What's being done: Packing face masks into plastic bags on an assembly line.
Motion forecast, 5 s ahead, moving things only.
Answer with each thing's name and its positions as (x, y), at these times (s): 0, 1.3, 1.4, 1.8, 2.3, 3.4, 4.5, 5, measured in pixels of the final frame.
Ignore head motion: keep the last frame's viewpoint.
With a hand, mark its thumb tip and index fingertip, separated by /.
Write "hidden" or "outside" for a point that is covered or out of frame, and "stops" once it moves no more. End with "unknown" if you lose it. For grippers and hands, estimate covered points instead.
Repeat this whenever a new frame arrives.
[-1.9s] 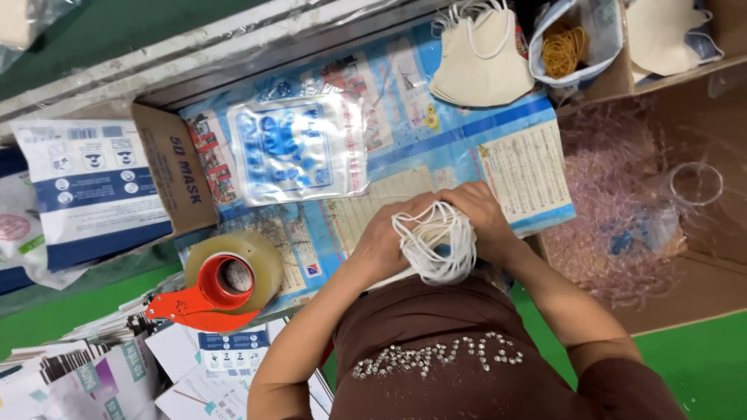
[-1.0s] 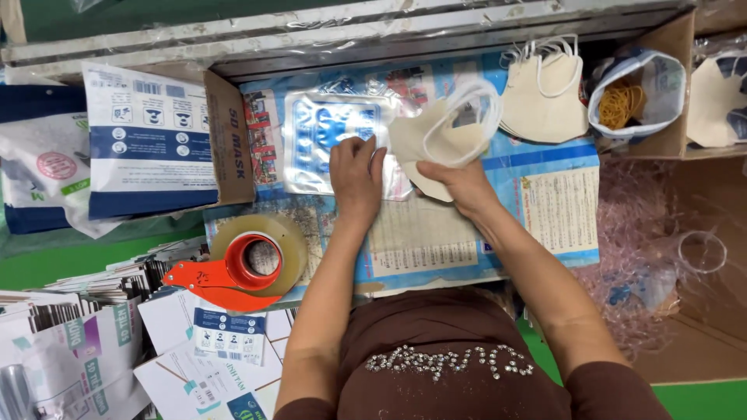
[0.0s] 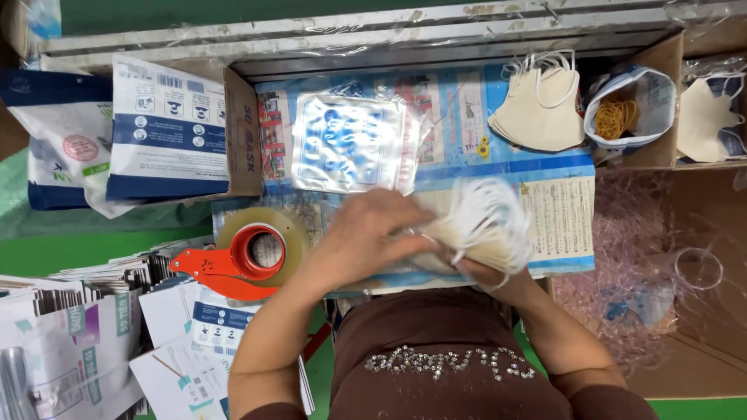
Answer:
stack of cream face masks: (476, 231) (475, 264) (477, 264) (483, 242) (492, 273) (499, 254) (527, 268) outside
clear plastic bag: (432, 243) (469, 253) (470, 253) (469, 228) (477, 254) (482, 243) (512, 267) (403, 10)
left hand: (433, 240)/(421, 188) (468, 268)/(466, 242) (461, 265)/(463, 245) (451, 243)/(434, 239) (446, 243)/(447, 230) (434, 221)/(446, 204) (421, 257)/(428, 251) (319, 82)/(311, 63)
right hand: (450, 257)/(449, 242) (473, 264)/(473, 260) (473, 256)/(469, 249) (502, 232)/(517, 212) (502, 230)/(508, 217) (705, 272)/(704, 275) (515, 237)/(515, 226) (528, 165)/(522, 152)

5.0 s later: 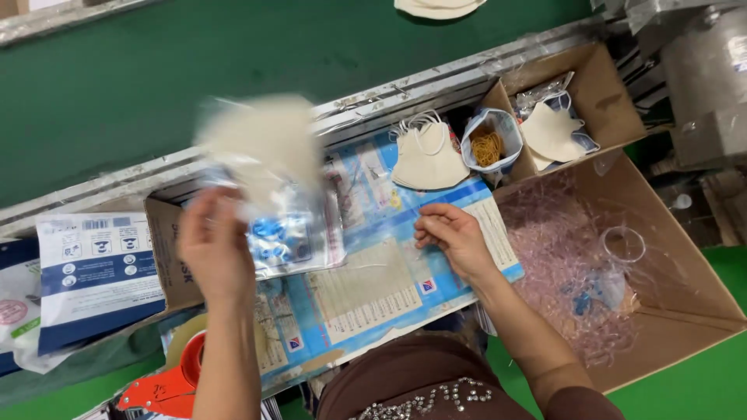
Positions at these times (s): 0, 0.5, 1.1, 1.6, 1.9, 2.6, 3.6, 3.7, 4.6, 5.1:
stack of cream face masks: (259, 146) (82, 3) stops
clear plastic bag: (257, 154) (93, 8) stops
stack of cream face masks: (439, 7) (439, 7) (333, 71) (386, 252) (393, 269) (380, 297) (336, 197) (340, 202) (341, 200) (362, 234)
clear plastic bag: (289, 237) (289, 237) (289, 237) (289, 237) (289, 237) (289, 237) (271, 220) (274, 224) (275, 220) (336, 246)
left hand: (228, 204)/(220, 189) (380, 265)/(384, 258) (323, 257)/(289, 209) (386, 269)/(375, 230) (266, 264)/(350, 256) (384, 301)/(380, 281) (313, 219)/(309, 215) (309, 216)/(305, 216) (304, 216)/(302, 213) (331, 265)/(333, 254)
right hand: (431, 217)/(424, 208) (357, 51)/outside (385, 111)/(385, 102) (391, 267)/(392, 216) (401, 301)/(388, 266) (388, 287)/(383, 256) (341, 228)/(343, 202) (345, 230)/(345, 214) (350, 226)/(350, 203) (364, 251)/(362, 226)

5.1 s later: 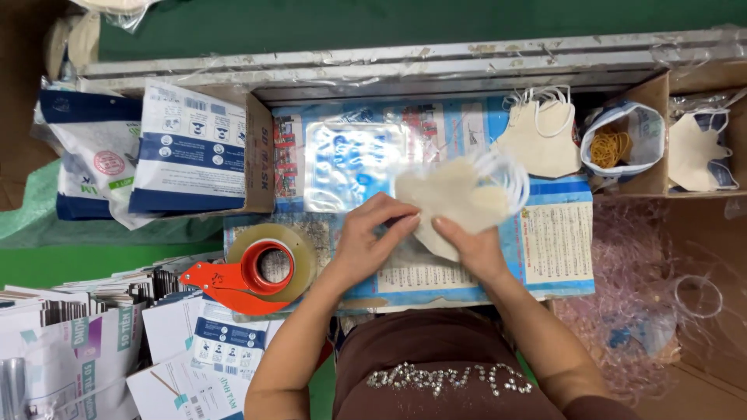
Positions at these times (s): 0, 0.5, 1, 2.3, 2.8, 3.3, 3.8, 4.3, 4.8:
stack of cream face masks: (460, 201) (440, 262) (466, 234) (490, 290) (484, 276) (498, 307) (490, 294) outside outside
clear plastic bag: (426, 204) (440, 257) (473, 224) (490, 275) (487, 263) (499, 300) (487, 291) outside outside
left hand: (413, 222)/(418, 211) (462, 291)/(468, 239) (442, 236)/(431, 232) (452, 255)/(449, 201) (442, 245)/(451, 221) (433, 259)/(451, 247) (421, 276)/(423, 272) (315, 61)/(297, 22) (477, 206)/(484, 198)
right hand: (444, 217)/(444, 189) (434, 290)/(428, 273) (478, 248)/(486, 233) (493, 205)/(500, 195) (602, 294)/(612, 300) (508, 265)/(502, 258) (510, 258)/(512, 248) (487, 198)/(484, 189) (490, 185)/(491, 174)

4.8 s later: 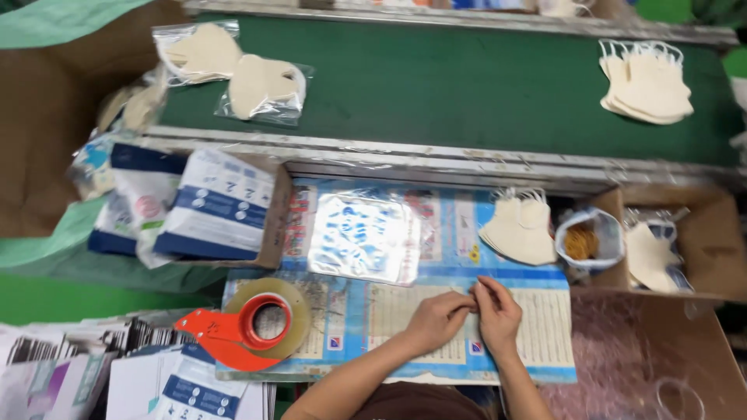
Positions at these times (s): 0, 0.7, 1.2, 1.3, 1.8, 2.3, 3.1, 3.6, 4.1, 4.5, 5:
stack of cream face masks: (645, 84) (645, 84) (569, 62) (520, 67) (441, 284) (530, 371) (437, 342) (449, 349) (450, 362) (451, 247) (418, 240)
clear plastic bag: (364, 237) (364, 237) (364, 237) (364, 237) (364, 237) (364, 237) (364, 237) (364, 237) (364, 237) (352, 243) (347, 242)
left hand: (467, 308)/(473, 300) (465, 309)/(468, 304) (467, 307)/(469, 302) (467, 306)/(467, 294) (430, 311)/(418, 275) (361, 273)/(425, 293) (428, 351)/(430, 318) (440, 365)/(445, 345) (432, 364)/(445, 345) (384, 259)/(382, 241) (369, 234)/(368, 232)
right hand: (478, 289)/(478, 279) (495, 122)/(535, 68) (565, 90)/(574, 79) (536, 104)/(538, 83) (456, 321)/(461, 272) (463, 327)/(465, 300) (438, 336)/(442, 320) (437, 348)/(443, 309) (440, 355)/(438, 318) (423, 278)/(425, 251) (410, 269)/(414, 247)

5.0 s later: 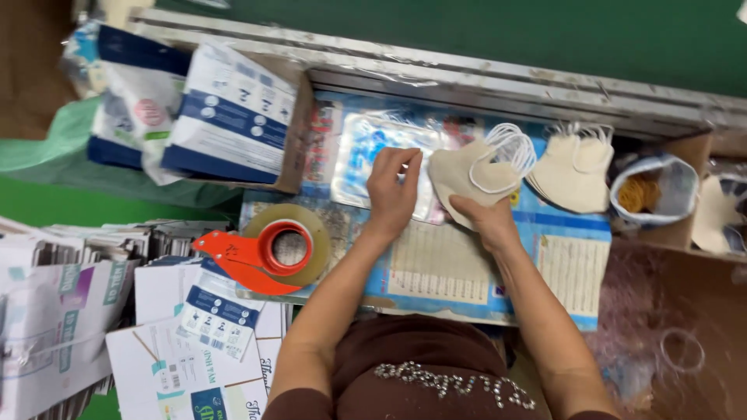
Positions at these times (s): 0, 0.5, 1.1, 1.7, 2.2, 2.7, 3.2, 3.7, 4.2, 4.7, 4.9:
stack of cream face masks: (479, 173) (495, 227) (501, 265) (473, 292) (466, 277) (468, 298) (473, 310) (472, 295) (475, 316) (479, 317) (482, 293)
clear plastic bag: (388, 163) (470, 224) (495, 275) (488, 284) (480, 266) (483, 279) (487, 297) (482, 282) (482, 308) (481, 313) (482, 292)
left hand: (419, 158)/(418, 155) (468, 239)/(471, 224) (501, 306)/(503, 251) (492, 286)/(494, 273) (470, 267)/(471, 255) (484, 281)/(480, 264) (487, 282)/(495, 226) (484, 255)/(494, 239) (489, 262)/(505, 250) (453, 288)/(458, 288) (459, 278)/(466, 276)
right hand: (455, 200)/(462, 176) (474, 237)/(482, 214) (489, 295)/(483, 266) (487, 289)/(489, 282) (564, 247)/(588, 231) (516, 261)/(526, 248) (505, 237)/(512, 224) (635, 347)/(628, 345) (535, 288)/(528, 277) (537, 294)/(542, 282) (543, 261)/(555, 248)

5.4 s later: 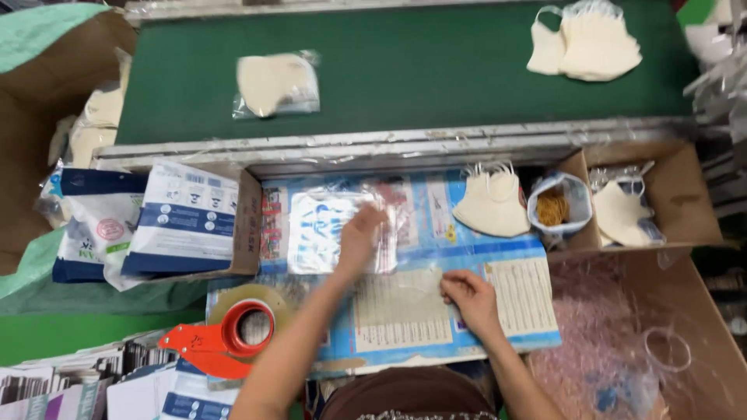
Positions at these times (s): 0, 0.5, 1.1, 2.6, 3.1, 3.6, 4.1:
stack of cream face masks: (595, 44) (595, 44) (524, 40) (414, 305) (413, 317) (412, 285) (394, 224)
clear plastic bag: (341, 231) (341, 231) (341, 231) (341, 231) (341, 231) (341, 231) (322, 233)
left hand: (378, 218)/(383, 213) (436, 281)/(439, 273) (435, 282)/(438, 277) (396, 329)/(404, 310) (410, 332)/(412, 305) (387, 281)/(388, 275) (346, 230)/(345, 226)
right hand: (445, 284)/(443, 277) (466, 224)/(471, 210) (503, 74)/(540, 53) (417, 320)/(422, 281) (416, 327)/(413, 298) (414, 297)/(410, 267) (385, 250)/(395, 228)

